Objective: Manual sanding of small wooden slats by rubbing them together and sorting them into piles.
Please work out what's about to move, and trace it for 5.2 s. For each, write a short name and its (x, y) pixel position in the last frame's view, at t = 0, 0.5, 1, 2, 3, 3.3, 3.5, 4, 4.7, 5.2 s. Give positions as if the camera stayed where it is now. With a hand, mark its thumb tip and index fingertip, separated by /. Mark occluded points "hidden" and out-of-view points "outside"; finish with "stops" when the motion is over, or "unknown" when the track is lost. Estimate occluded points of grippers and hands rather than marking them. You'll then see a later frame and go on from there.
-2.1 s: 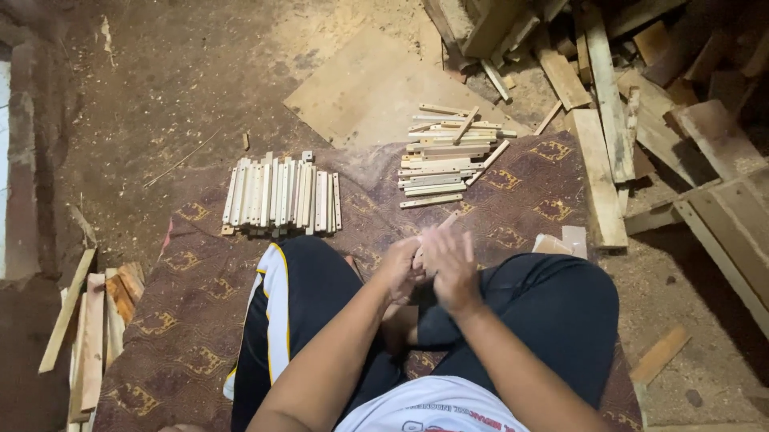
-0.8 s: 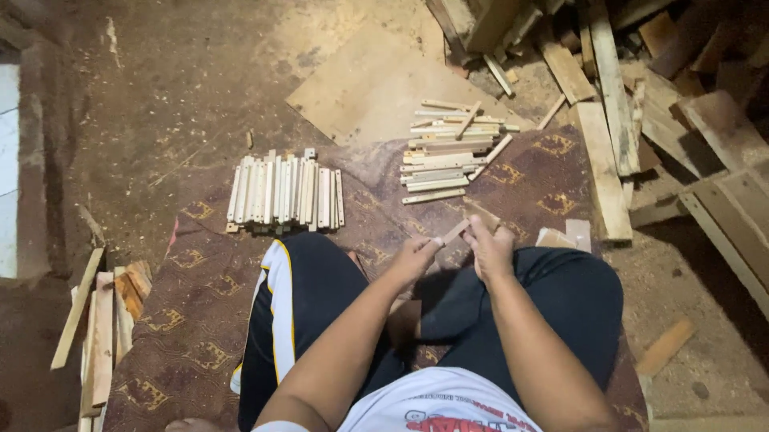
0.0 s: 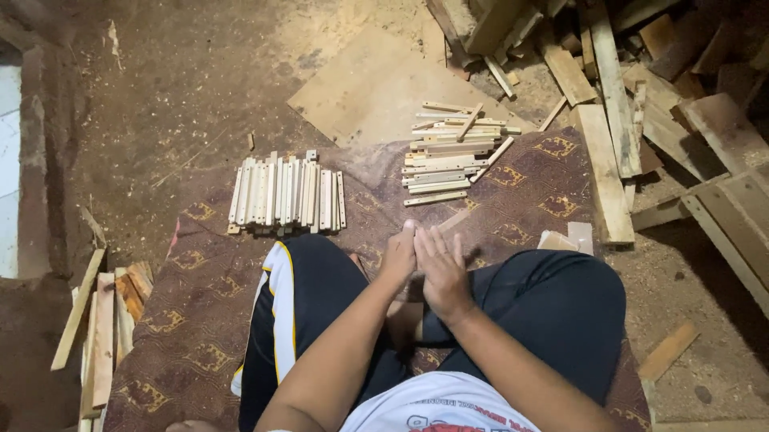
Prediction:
small pale wooden slat: (446, 224) (434, 227) (433, 237) (431, 231) (437, 225) (444, 236) (448, 235) (425, 233) (442, 227) (453, 238)
small piece of brown sandpaper: hidden hidden hidden hidden hidden (462, 224) (478, 216) hidden hidden (476, 223)
left hand: (411, 222)/(422, 251) (414, 225)/(422, 252) (420, 230)/(424, 252) (413, 224)/(421, 256) (413, 224)/(417, 252) (426, 242)/(431, 250) (434, 243)/(436, 252) (408, 223)/(416, 248) (414, 228)/(421, 254) (439, 247)/(443, 255)
right hand: (432, 254)/(420, 236) (447, 255)/(429, 227) (452, 236)/(439, 211) (439, 238)/(432, 218) (432, 254)/(416, 235) (461, 228)/(454, 206) (470, 218)/(472, 206) (441, 244)/(430, 218) (439, 250)/(420, 227) (470, 227)/(472, 215)

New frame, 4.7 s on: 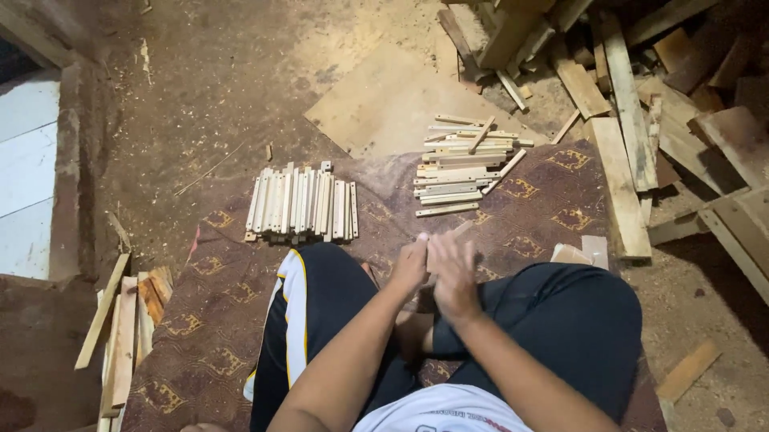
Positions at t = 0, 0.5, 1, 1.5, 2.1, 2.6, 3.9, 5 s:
small pale wooden slat: (452, 236) (463, 249) (454, 235) (450, 228) (448, 233) (383, 217) (319, 208) (319, 208)
small pale wooden slat: (447, 210) (447, 210) (447, 210) (447, 210) (447, 210) (447, 210) (443, 224) (452, 257)
small piece of brown sandpaper: hidden (487, 233) hidden hidden (469, 229) (408, 224) (517, 235) hidden
left hand: (424, 237)/(431, 263) (449, 257)/(453, 265) (435, 238)/(430, 260) (429, 236)/(425, 253) (431, 238)/(428, 262) (387, 244)/(385, 247) (419, 233)/(418, 229) (431, 251)/(436, 282)
right hand: (449, 260)/(431, 236) (480, 237)/(482, 225) (455, 256)/(435, 232) (446, 252)/(433, 233) (472, 233)/(470, 215) (401, 224)/(408, 210) (523, 232)/(534, 232) (458, 243)/(445, 224)

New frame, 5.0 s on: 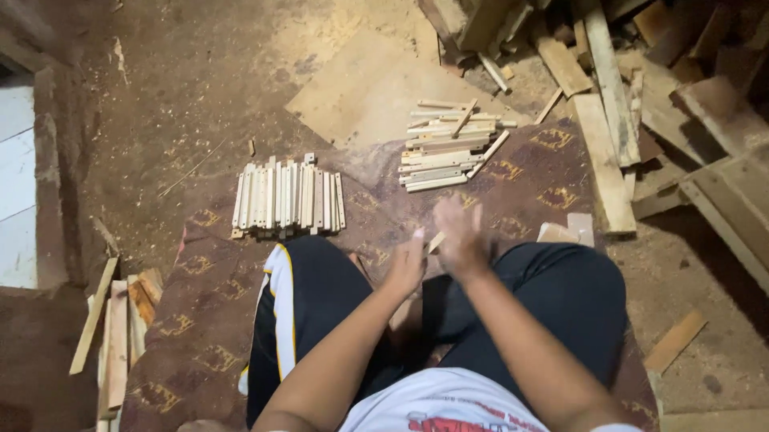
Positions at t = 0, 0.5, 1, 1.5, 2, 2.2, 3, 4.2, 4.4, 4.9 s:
small pale wooden slat: (437, 240) (438, 233) (444, 234) (436, 231) (442, 230) (451, 242) (460, 225) (506, 243) (453, 218) (400, 260)
left hand: (420, 237)/(427, 268) (421, 231)/(429, 263) (424, 234)/(435, 258) (416, 232)/(426, 260) (416, 222)/(417, 253) (430, 216)/(421, 261) (457, 211)/(458, 218) (500, 229)/(490, 244) (456, 224)/(447, 229) (405, 260)/(392, 255)
right hand: (447, 227)/(433, 209) (446, 228)/(439, 202) (451, 220)/(443, 204) (447, 238)/(430, 218) (437, 242)/(422, 224) (462, 213)/(449, 191) (469, 207)/(458, 184) (507, 209)/(503, 188) (519, 226)/(505, 202) (470, 176)/(462, 143)

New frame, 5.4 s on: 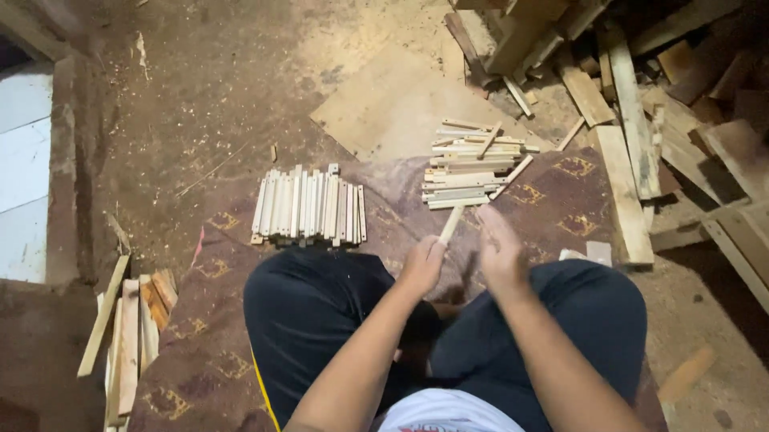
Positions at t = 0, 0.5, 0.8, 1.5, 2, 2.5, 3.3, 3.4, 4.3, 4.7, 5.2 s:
small pale wooden slat: (449, 228) (434, 207) (432, 210) (435, 217) (424, 226) (418, 229) (420, 226) (421, 222) (422, 228) (437, 228) (399, 192)
small piece of brown sandpaper: hidden hidden hidden hidden hidden hidden hidden hidden hidden (462, 199) (432, 220)
left hand: (438, 244)/(444, 250) (414, 203)/(436, 226) (411, 212)/(436, 233) (421, 227)/(431, 229) (417, 222)/(429, 210) (412, 223)/(425, 216) (419, 207)/(416, 237) (417, 207)/(416, 233) (420, 210)/(421, 235) (428, 221)/(433, 229) (413, 213)/(415, 209)
right hand: (484, 233)/(477, 212) (430, 230)/(425, 201) (436, 227)/(417, 208) (456, 207)/(433, 178) (443, 214)/(424, 191) (426, 218)/(410, 202) (437, 207)/(421, 190) (429, 222)/(413, 205) (445, 218)/(424, 195) (452, 201)/(453, 184) (425, 222)/(422, 216)

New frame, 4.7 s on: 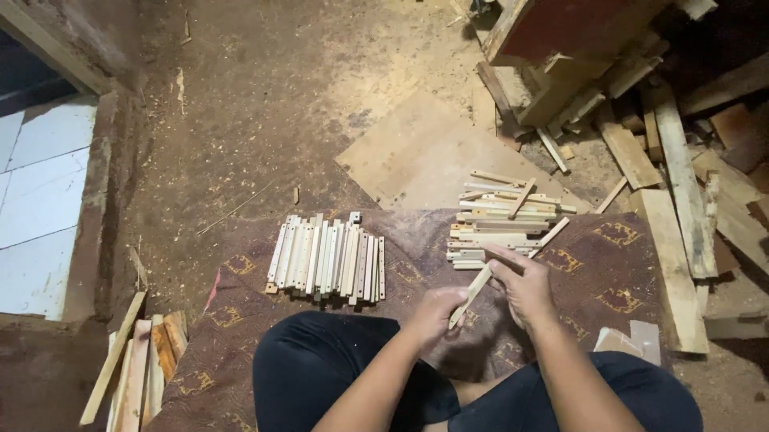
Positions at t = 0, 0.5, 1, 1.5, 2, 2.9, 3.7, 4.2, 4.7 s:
small pale wooden slat: (472, 293) (432, 246) (445, 270) (443, 288) (449, 295) (470, 285) (452, 287) (456, 283) (457, 274)
small piece of brown sandpaper: (502, 260) (466, 278) hidden hidden hidden hidden hidden hidden hidden
left hand: (463, 286)/(468, 295) (447, 276)/(449, 270) (442, 281)/(453, 279) (459, 288)/(452, 286) (437, 267)/(456, 293) (460, 303)/(470, 294) (446, 274)/(443, 308) (445, 275)/(429, 311) (446, 284)/(455, 296)
right hand: (491, 262)/(492, 243) (458, 280)/(454, 272) (473, 281)/(455, 253) (456, 278)/(434, 257) (462, 289)/(449, 266) (491, 271)/(474, 252) (472, 288)/(453, 259) (484, 274)/(467, 246) (482, 257)/(469, 236)

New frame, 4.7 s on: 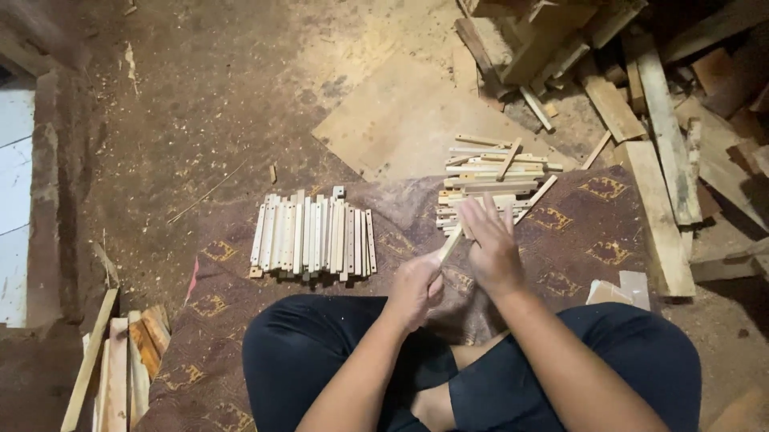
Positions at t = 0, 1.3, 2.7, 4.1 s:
small pale wooden slat: (448, 246) (438, 255) (437, 249) (348, 239)
left hand: (437, 257)/(447, 268) (422, 241)/(440, 264) (445, 265)/(442, 250) (416, 235)/(416, 225)
right hand: (472, 226)/(458, 206) (462, 257)/(440, 235) (465, 239)/(449, 224) (487, 222)/(485, 214)

